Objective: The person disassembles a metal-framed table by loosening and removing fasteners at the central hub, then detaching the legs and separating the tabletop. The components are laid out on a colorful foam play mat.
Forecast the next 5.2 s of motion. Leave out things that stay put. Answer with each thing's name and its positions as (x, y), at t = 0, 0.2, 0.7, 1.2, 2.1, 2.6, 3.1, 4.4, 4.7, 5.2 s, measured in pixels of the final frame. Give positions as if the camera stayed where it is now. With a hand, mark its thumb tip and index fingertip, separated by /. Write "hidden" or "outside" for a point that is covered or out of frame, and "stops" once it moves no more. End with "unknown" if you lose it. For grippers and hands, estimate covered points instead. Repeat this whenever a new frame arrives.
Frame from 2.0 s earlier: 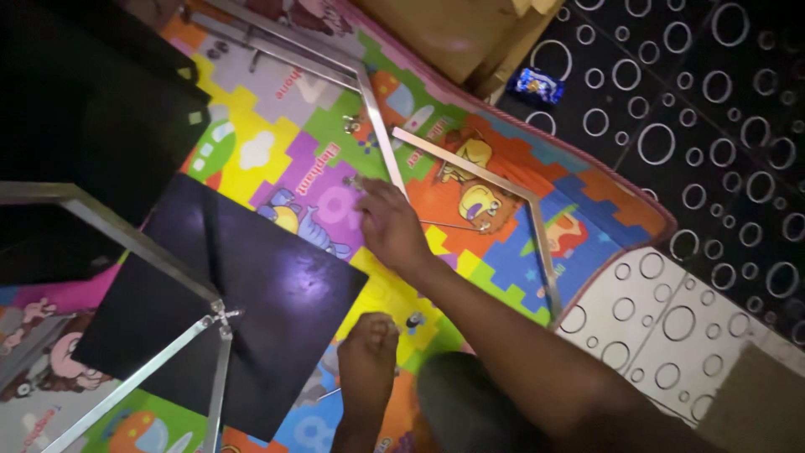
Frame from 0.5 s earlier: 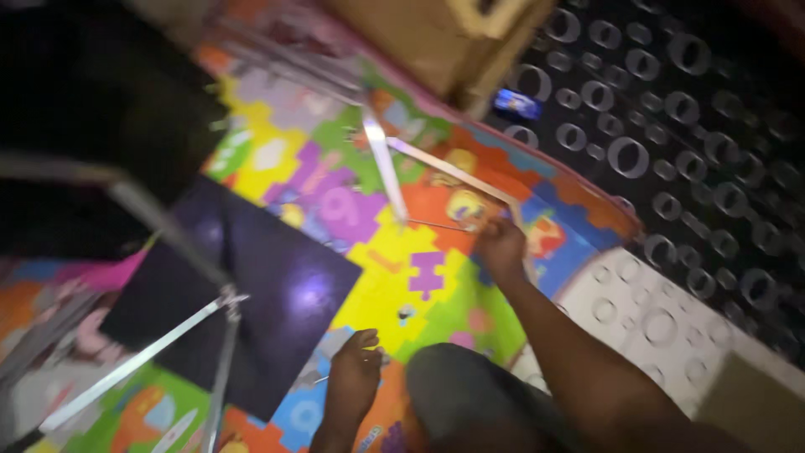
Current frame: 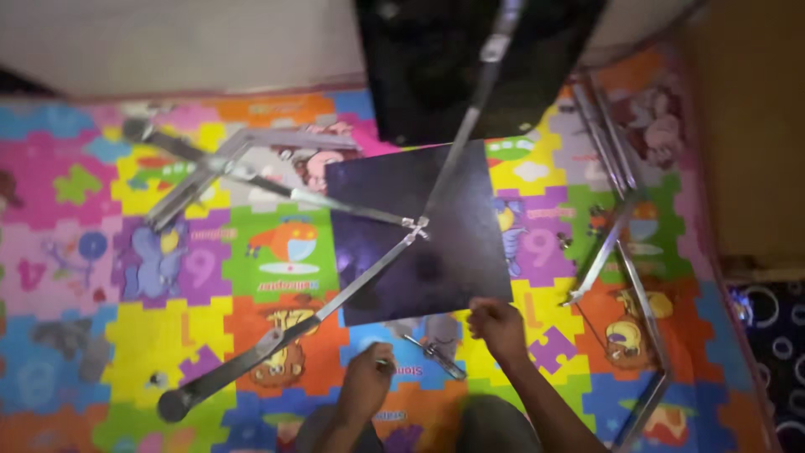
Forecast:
bent chrome table leg: (308, 323) (308, 323) (311, 366) (326, 359) (326, 365) (326, 365) (315, 374) (186, 396) (163, 395) (161, 391)
left hand: (391, 363)/(391, 352) (362, 353)/(354, 346) (293, 350)/(294, 325) (321, 367)/(298, 327) (322, 366)/(304, 330) (325, 372)/(306, 333) (278, 376)/(266, 354) (206, 386)/(191, 397) (232, 337)/(213, 331) (337, 295)/(313, 256)
right hand: (476, 307)/(473, 305) (429, 267)/(431, 274) (397, 241)/(409, 250) (401, 242)/(404, 237) (392, 241)/(394, 242) (389, 242)/(392, 242) (367, 262)/(370, 261) (285, 331)/(288, 322) (347, 305)/(345, 299) (386, 215)/(398, 225)

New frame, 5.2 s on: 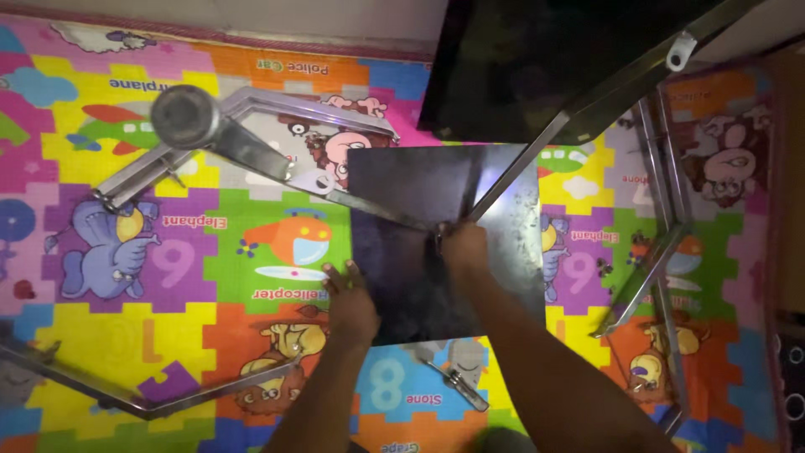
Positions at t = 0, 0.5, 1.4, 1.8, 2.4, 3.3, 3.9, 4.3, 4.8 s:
left hand: (372, 307)/(350, 259) (372, 305)/(344, 261) (371, 310)/(341, 264) (371, 310)/(341, 264) (371, 310)/(340, 261) (388, 312)/(346, 265) (375, 311)/(347, 264) (379, 309)/(346, 263) (374, 249)/(354, 214)
right hand: (444, 225)/(453, 237) (438, 239)/(443, 243) (437, 238)/(439, 239) (437, 237)/(438, 239) (439, 243)/(440, 241) (436, 234)/(438, 235) (437, 243)/(438, 243) stops

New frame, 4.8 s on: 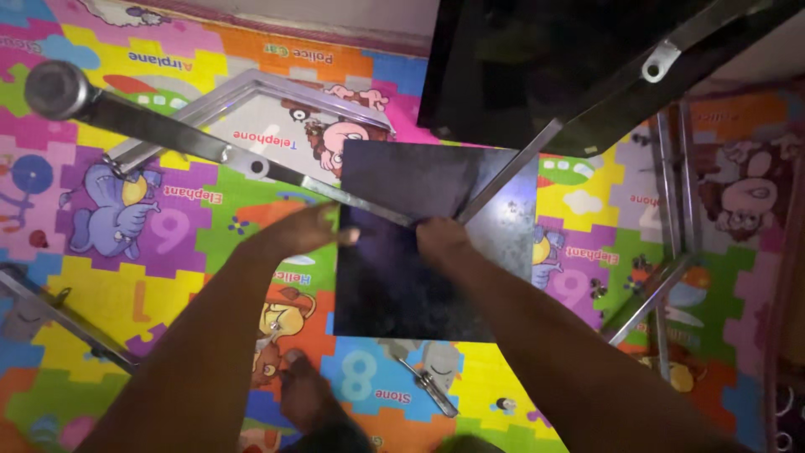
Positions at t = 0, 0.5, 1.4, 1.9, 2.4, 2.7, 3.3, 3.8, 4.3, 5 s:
bent chrome table leg: (292, 177) (308, 160) (311, 150) (316, 147) (316, 150) (312, 148) (310, 151) (297, 144) (195, 189) (153, 271)
left hand: (356, 238)/(345, 203) (361, 180)/(362, 181) (362, 178)/(366, 176) (364, 175)/(368, 175) (362, 177)/(367, 175) (362, 177)/(365, 175) (360, 177)/(364, 177) (347, 170)/(350, 170) (250, 197)/(263, 202) (207, 252)/(219, 255)
right hand: (426, 245)/(428, 242) (426, 241)/(427, 240) (420, 239)/(424, 239) (432, 240)/(436, 235) (426, 237)/(424, 238) (414, 242)/(426, 232) (420, 243)/(428, 240) (414, 246)/(421, 243) (354, 251)/(357, 243) (286, 240)/(284, 236)

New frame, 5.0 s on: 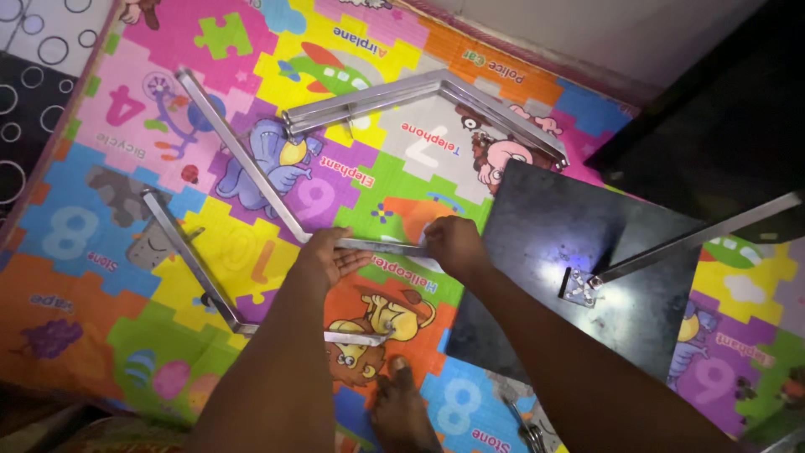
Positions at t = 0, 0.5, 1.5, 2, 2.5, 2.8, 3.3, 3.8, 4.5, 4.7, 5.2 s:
bent chrome table leg: (790, 200) (790, 200) (790, 200) (779, 209) (782, 213) (789, 215) (784, 205) (782, 207) (760, 196) (757, 202) (764, 195)
left hand: (345, 230)/(351, 236) (344, 234)/(354, 237) (672, 235)/(665, 207) (685, 265)/(673, 242) (667, 266)/(668, 251) (674, 270)/(672, 257) (675, 268)/(672, 252) (671, 268)/(668, 250) (658, 270)/(651, 254) (654, 265)/(650, 256) (665, 288)/(666, 279)
right hand: (431, 241)/(428, 236) (429, 233)/(423, 233) (589, 285)/(583, 308) (569, 273)/(578, 272) (592, 284)/(589, 290) (601, 293)/(602, 309) (605, 292)/(607, 299) (602, 296)/(604, 307) (602, 311)/(603, 304) (599, 311)/(605, 309) (608, 317)/(616, 323)

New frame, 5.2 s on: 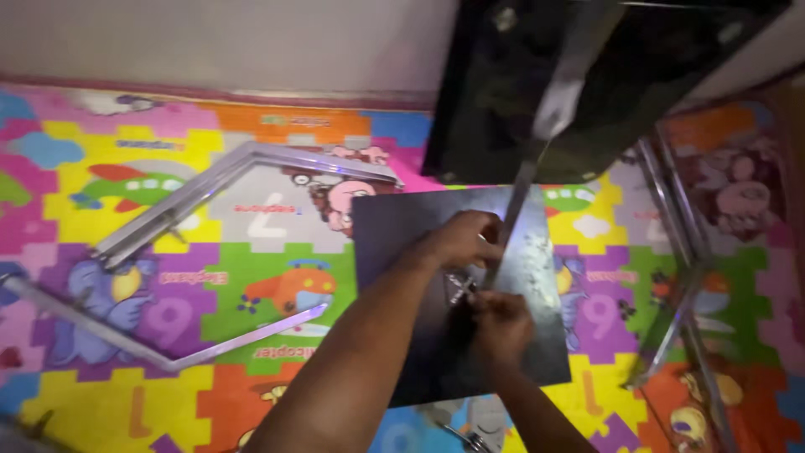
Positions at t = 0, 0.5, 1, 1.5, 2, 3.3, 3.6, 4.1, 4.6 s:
bent chrome table leg: (533, 151) (309, 208) (188, 245) (178, 262) (156, 261) (151, 311) (152, 317) (167, 293) (187, 271)
left hand: (504, 256)/(503, 246) (382, 265)/(385, 252) (287, 279)/(291, 267) (276, 278)/(280, 272) (265, 269)/(262, 261) (232, 307)/(217, 327) (235, 313)/(217, 330) (239, 308)/(219, 318) (255, 296)/(234, 304)
right hand: (481, 298)/(489, 300) (413, 295)/(432, 289) (351, 283)/(354, 278) (337, 297)/(338, 287) (327, 288)/(323, 273) (308, 352)/(313, 337) (291, 368)/(309, 349) (299, 366)/(318, 353) (314, 358)/(322, 346)

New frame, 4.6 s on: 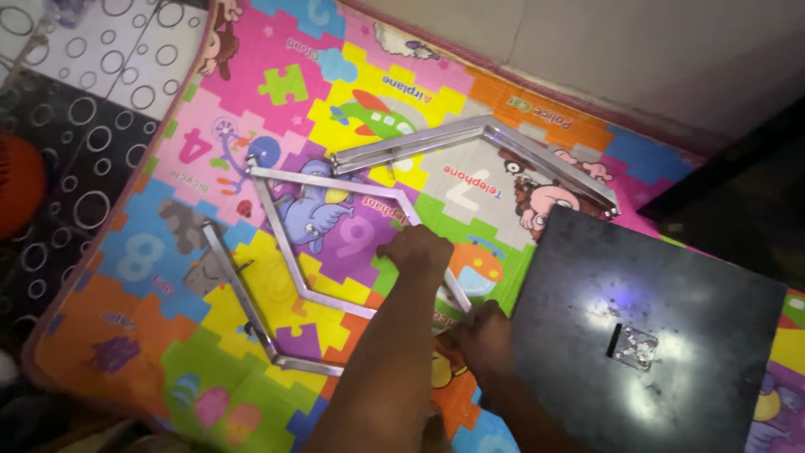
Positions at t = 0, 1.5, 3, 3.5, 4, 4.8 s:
bent chrome table leg: (398, 195) outside outside stops
black square panel with hub: (634, 346) (634, 346) (634, 346) (634, 346) (634, 346) (555, 322)
left hand: (442, 243)/(419, 241) outside outside outside outside (457, 342)/(433, 313)
right hand: (465, 324)/(475, 317) outside outside outside outside outside

